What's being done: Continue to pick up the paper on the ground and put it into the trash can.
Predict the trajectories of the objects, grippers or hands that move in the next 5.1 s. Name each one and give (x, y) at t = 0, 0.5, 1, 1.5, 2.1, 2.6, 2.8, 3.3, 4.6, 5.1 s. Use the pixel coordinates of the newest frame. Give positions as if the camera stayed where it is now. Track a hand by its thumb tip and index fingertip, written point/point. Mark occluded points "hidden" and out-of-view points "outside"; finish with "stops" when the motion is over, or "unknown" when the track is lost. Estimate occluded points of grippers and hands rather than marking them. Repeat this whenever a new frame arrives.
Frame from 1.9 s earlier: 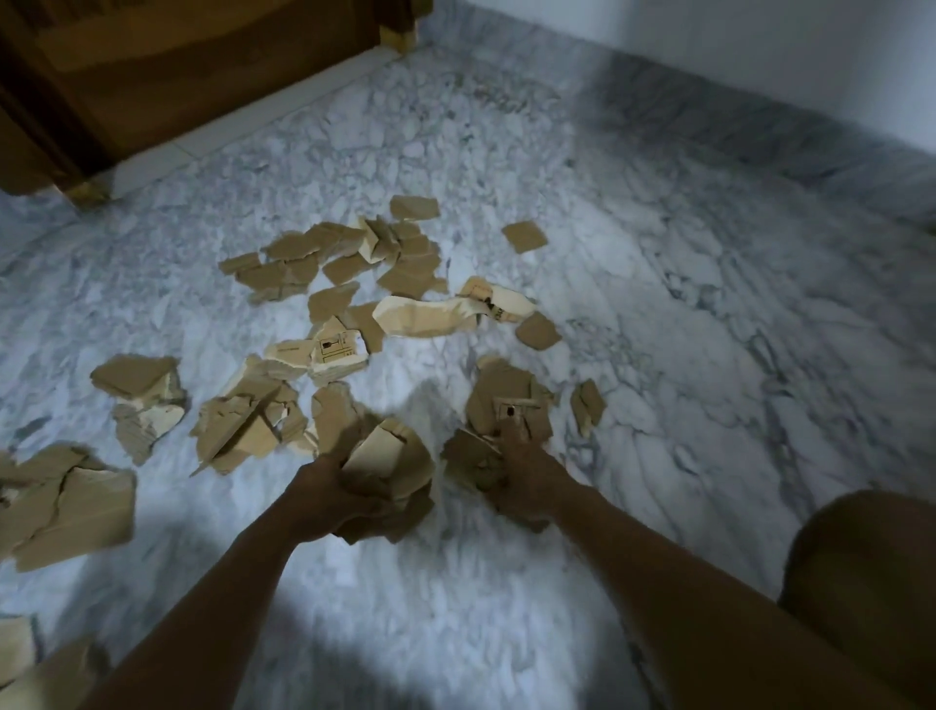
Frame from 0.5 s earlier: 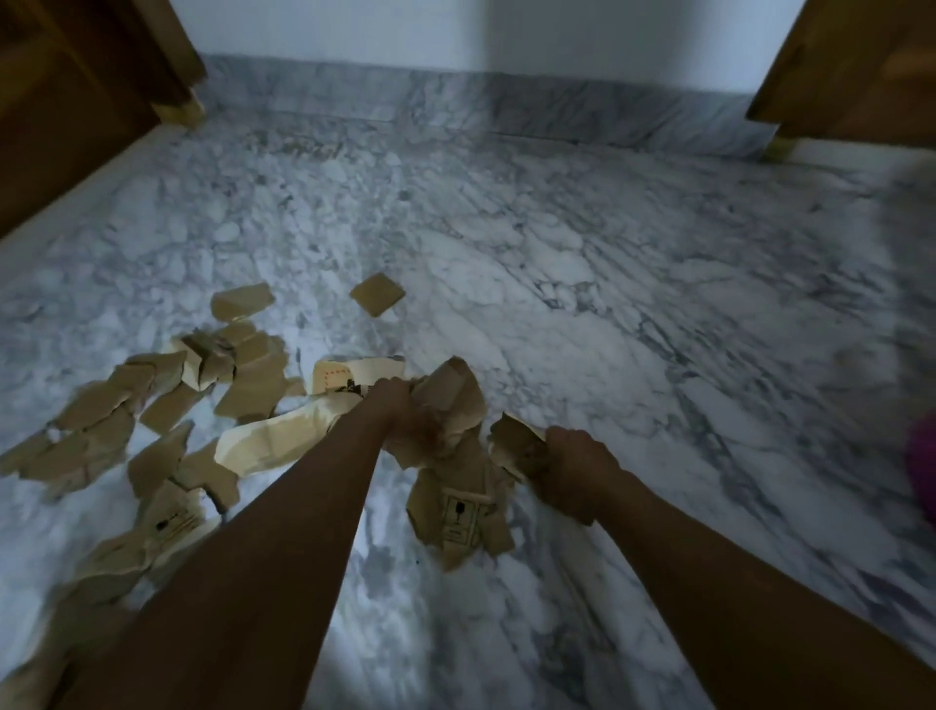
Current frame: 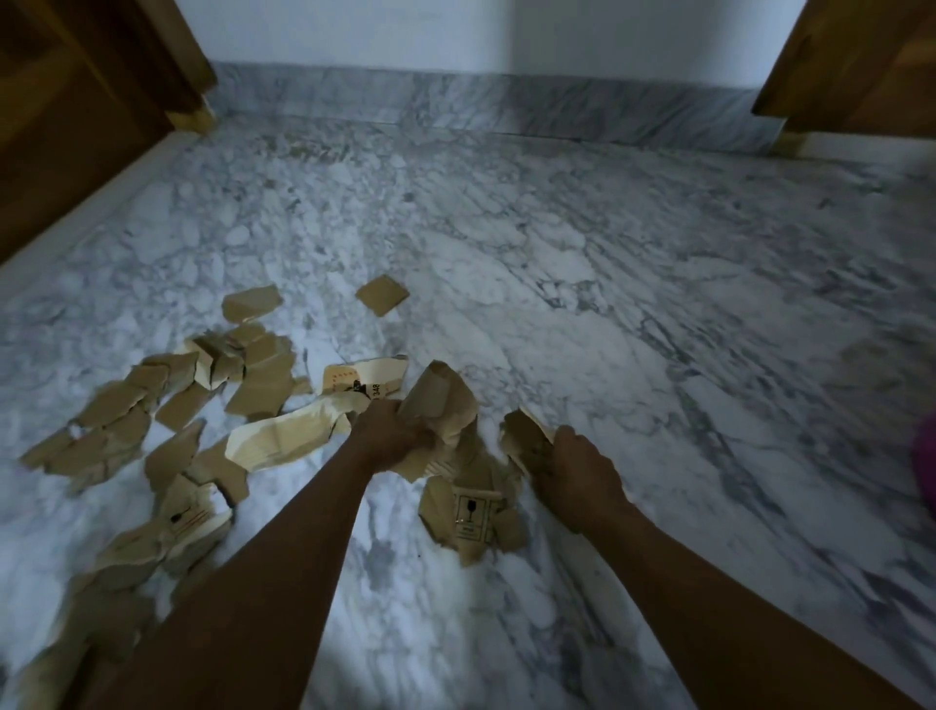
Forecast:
bunch of torn cardboard pieces: (436, 410) (373, 456) (376, 515) (377, 519) (556, 597) (542, 594) (490, 601) (534, 656) (521, 636) (386, 470)
bunch of torn cardboard pieces: (526, 442) (538, 418) (458, 497) (477, 441) (546, 384) (601, 429) (610, 416) (530, 477) (513, 484) (508, 497)
left hand: (439, 448)/(423, 429) (373, 505)/(353, 484) (354, 553)/(327, 488) (358, 569)/(346, 548) (532, 618)/(533, 554) (519, 624)/(533, 580) (460, 634)/(466, 597) (517, 691)/(540, 586) (487, 691)/(491, 646) (377, 516)/(353, 468)
right hand: (540, 463)/(558, 447) (505, 442)/(534, 437) (458, 506)/(471, 462) (442, 467)/(473, 452) (555, 419)/(576, 393) (628, 452)/(635, 451) (606, 434)/(628, 417) (528, 508)/(555, 456) (510, 481)/(522, 479) (500, 513)/(513, 488)

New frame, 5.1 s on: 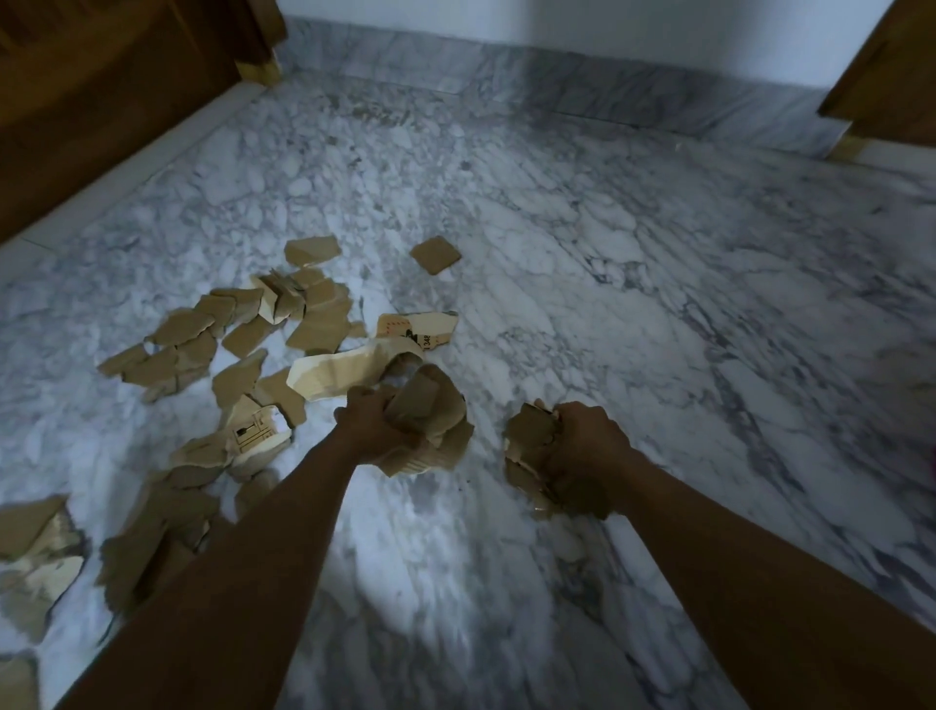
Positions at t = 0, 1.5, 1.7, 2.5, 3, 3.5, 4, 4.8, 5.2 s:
bunch of torn cardboard pieces: (427, 417) (432, 428) (428, 413) outside outside outside hidden hidden hidden
bunch of torn cardboard pieces: (537, 457) (542, 472) (556, 449) outside outside outside hidden hidden hidden
long pale cardboard strip with gathered scraps: (344, 369) (344, 369) (344, 369) (344, 369) (344, 369) (344, 369) (344, 369) (301, 318) (328, 323)
red-and-black printed cardboard piece with gathered scraps: (417, 328) (417, 328) (417, 328) (417, 328) (417, 328) (417, 328) (417, 328) (408, 330) (400, 340)
left hand: (430, 446)/(405, 406) (437, 457)/(425, 434) (444, 444)/(424, 421) outside outside (875, 195)/(845, 214) (401, 394)/(385, 380) (328, 351)/(320, 306) (330, 359)/(329, 345)
right hand: (538, 460)/(551, 440) (535, 475)/(547, 458) (550, 458)/(562, 425) outside outside (919, 251)/(908, 239) (533, 477)/(537, 470) (417, 340)/(421, 341) (391, 335)/(398, 323)

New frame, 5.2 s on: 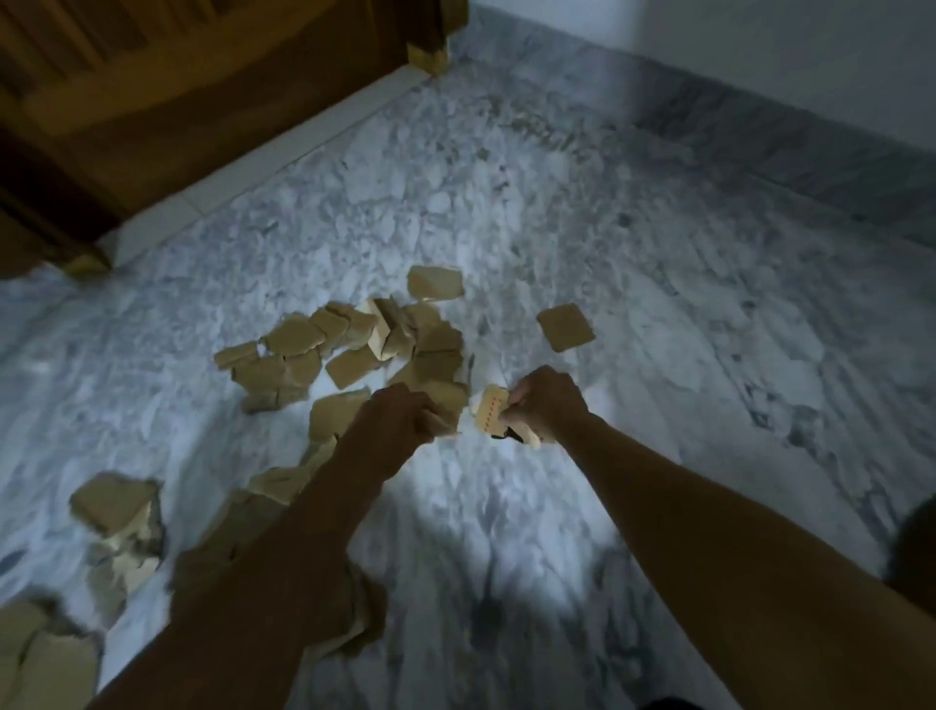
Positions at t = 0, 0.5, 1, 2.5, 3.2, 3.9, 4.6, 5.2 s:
long pale cardboard strip with gathered scraps: (437, 407) (442, 384) (422, 347) (350, 382) (381, 323) (359, 314) (294, 271) (318, 315)
red-and-black printed cardboard piece with gathered scraps: (500, 414) (513, 399) (551, 330) (431, 328) (489, 335) (430, 389) (424, 316) (416, 328)
left hand: (428, 441)/(431, 426) (456, 379)/(440, 379) (434, 346)/(429, 342) (359, 391)/(362, 387) (378, 351)/(368, 322) (354, 341)/(335, 332) (315, 307)/(304, 307) (334, 336)/(320, 326)
right hand: (497, 425)/(507, 410) (508, 411)/(538, 389) (536, 342)/(571, 329) (420, 340)/(438, 330) (499, 331)/(503, 314) (445, 391)/(443, 352) (419, 321)/(429, 303) (410, 339)/(426, 309)

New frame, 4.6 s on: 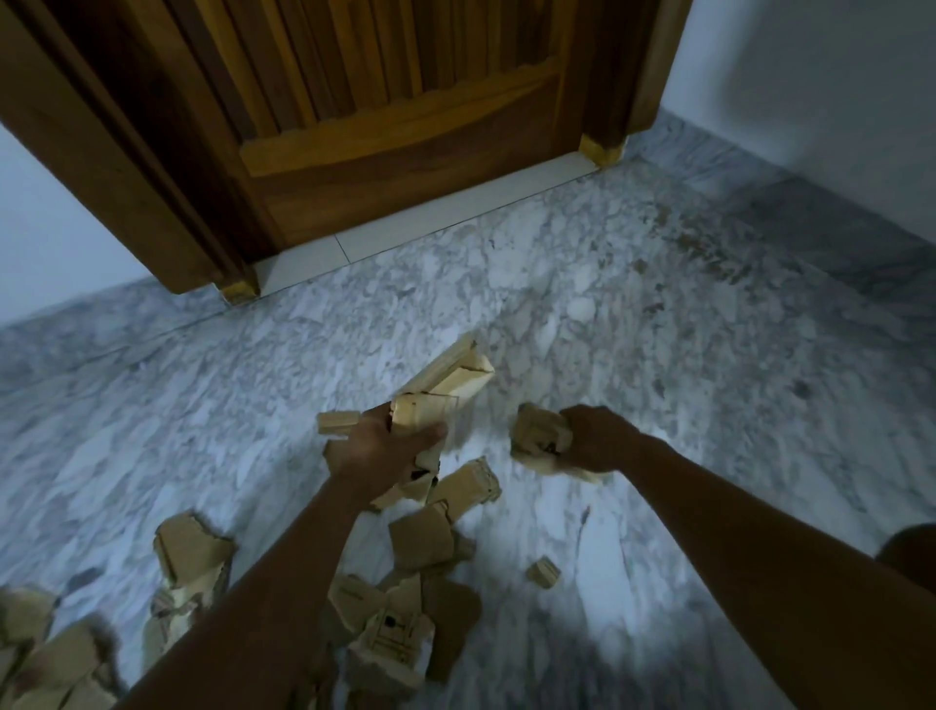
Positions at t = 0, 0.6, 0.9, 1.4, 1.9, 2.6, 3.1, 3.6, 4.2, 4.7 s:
long pale cardboard strip with gathered scraps: (439, 392) (446, 442) (436, 443) (384, 419) (439, 478) (480, 488) (408, 469) (415, 482) (367, 468) (383, 472)
red-and-black printed cardboard piece with gathered scraps: (541, 438) (523, 436) (529, 436) (461, 453) (546, 547) (542, 508) (516, 456) (510, 457) (466, 467) (465, 469)
left hand: (446, 428)/(433, 420) (453, 458)/(441, 441) (447, 447)/(441, 431) (397, 431)/(399, 422) (433, 488)/(425, 480) (489, 505)/(453, 486) (398, 479)/(372, 443) (412, 498)/(404, 454) (345, 459)/(336, 427) (367, 462)/(358, 416)
right hand: (544, 461)/(556, 436) (521, 461)/(545, 430) (521, 466)/(549, 443) (448, 490)/(445, 468) (569, 581)/(555, 537) (553, 541)/(557, 502) (514, 487)/(540, 452) (513, 483)/(527, 455) (473, 491)/(483, 454) (474, 500)/(486, 454)

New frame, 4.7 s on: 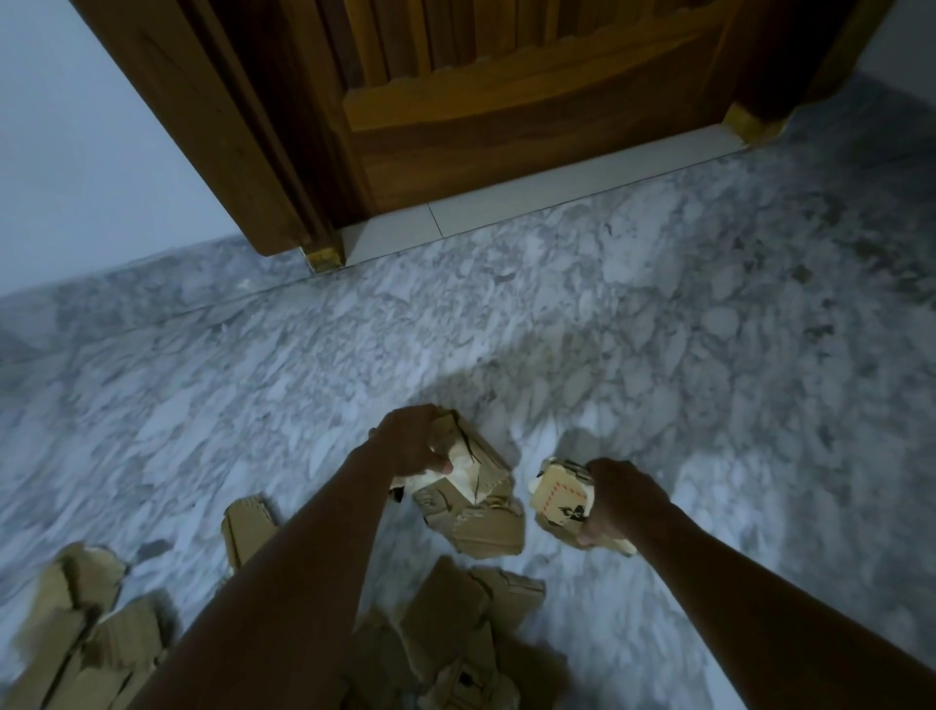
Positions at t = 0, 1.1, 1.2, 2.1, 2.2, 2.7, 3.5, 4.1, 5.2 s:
long pale cardboard strip with gathered scraps: (468, 486) (377, 503) (379, 505) (377, 513) (375, 511) (487, 603) (391, 562) (531, 645) (569, 517)
red-and-black printed cardboard piece with gathered scraps: (565, 499) (475, 507) (482, 511) (451, 480) (462, 478) (560, 514) (445, 690) (610, 553) (642, 508)
left hand: (452, 474)/(444, 416) (350, 528)/(326, 499) (350, 531)/(326, 504) (350, 545)/(324, 512) (355, 545)/(333, 518) (469, 619)/(460, 585) (379, 589)/(337, 537) (513, 684)/(503, 612) (589, 484)/(629, 524)
right hand: (575, 541)/(590, 484) (472, 564)/(504, 496) (481, 571)/(510, 505) (451, 515)/(483, 469) (458, 514)/(493, 465) (563, 533)/(578, 486) outside/(462, 641) (634, 577)/(640, 526) (620, 519)/(630, 497)

